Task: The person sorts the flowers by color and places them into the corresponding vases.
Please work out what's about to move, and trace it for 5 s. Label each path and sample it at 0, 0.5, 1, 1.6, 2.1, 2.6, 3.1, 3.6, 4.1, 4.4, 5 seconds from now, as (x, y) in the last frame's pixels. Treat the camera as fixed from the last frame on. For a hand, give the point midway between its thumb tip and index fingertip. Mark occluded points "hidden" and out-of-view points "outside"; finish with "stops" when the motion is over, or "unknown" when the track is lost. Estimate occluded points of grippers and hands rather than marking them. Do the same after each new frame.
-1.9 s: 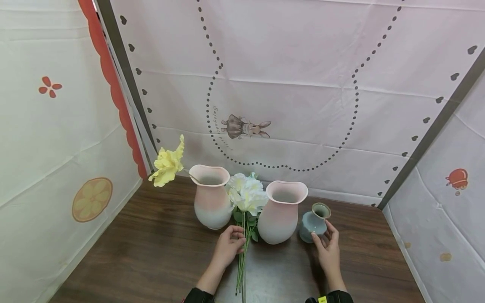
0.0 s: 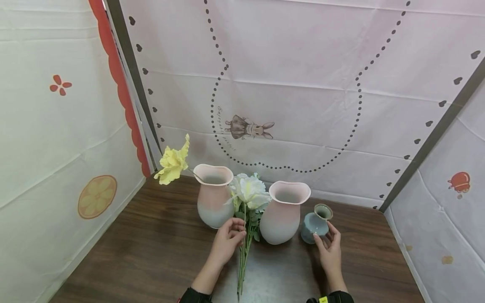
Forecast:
white iris flower with green stem: (249, 190) (249, 189) (249, 188) (248, 185) (250, 181) (251, 178) (255, 175) (260, 172) stops
left hand: (236, 226) (236, 225) (235, 224) (237, 221) (239, 218) (240, 215) (242, 212) (246, 210) (248, 207) (249, 205) (250, 202)

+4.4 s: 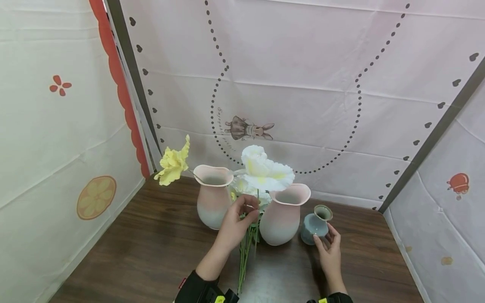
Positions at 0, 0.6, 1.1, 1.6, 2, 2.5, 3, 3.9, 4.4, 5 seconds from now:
white iris flower with green stem: (264, 171) (261, 170) (260, 164) (260, 155) (262, 147) (263, 136) (258, 128) (262, 142) (272, 149) (277, 153)
left hand: (249, 206) (250, 203) (252, 197) (255, 187) (260, 180) (261, 169) (260, 163) (263, 170) (265, 175) (265, 177)

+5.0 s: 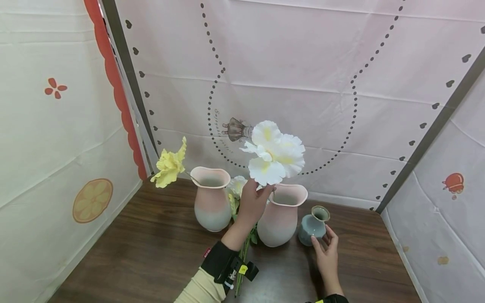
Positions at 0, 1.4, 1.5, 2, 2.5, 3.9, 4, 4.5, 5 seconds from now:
white iris flower with green stem: (274, 154) (273, 192) (278, 192) stops
left hand: (262, 178) (253, 184) (255, 190) (253, 195) (249, 197) (237, 205) (236, 206) (232, 213) (230, 222)

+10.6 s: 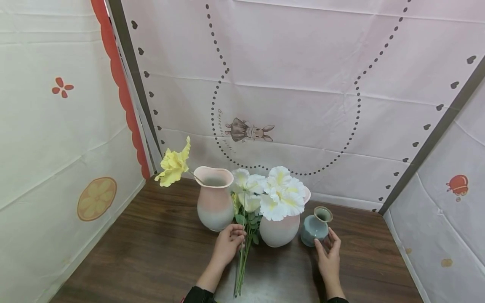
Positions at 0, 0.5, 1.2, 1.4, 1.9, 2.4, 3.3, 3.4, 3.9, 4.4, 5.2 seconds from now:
white iris flower with green stem: (249, 182) (249, 179) (249, 173) (250, 171) (250, 169) (254, 166) (262, 161) (263, 160) (265, 157) (266, 156) (268, 152)
left hand: (234, 231) (235, 230) (235, 227) (235, 227) (236, 226) (237, 225) (241, 221) (242, 221) (243, 220) (244, 220) (246, 216)

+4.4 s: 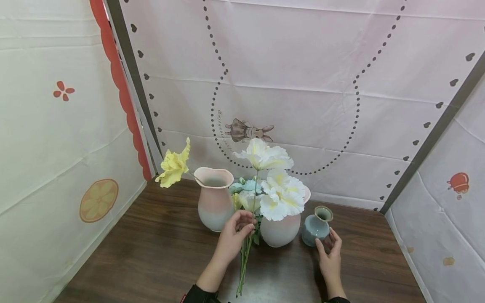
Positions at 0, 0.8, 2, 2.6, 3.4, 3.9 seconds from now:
white iris flower with green stem: (265, 156) (267, 152) (271, 146) (274, 146) (284, 138) (289, 127)
left hand: (244, 220) (246, 216) (249, 212) (250, 211) (257, 203) (261, 194)

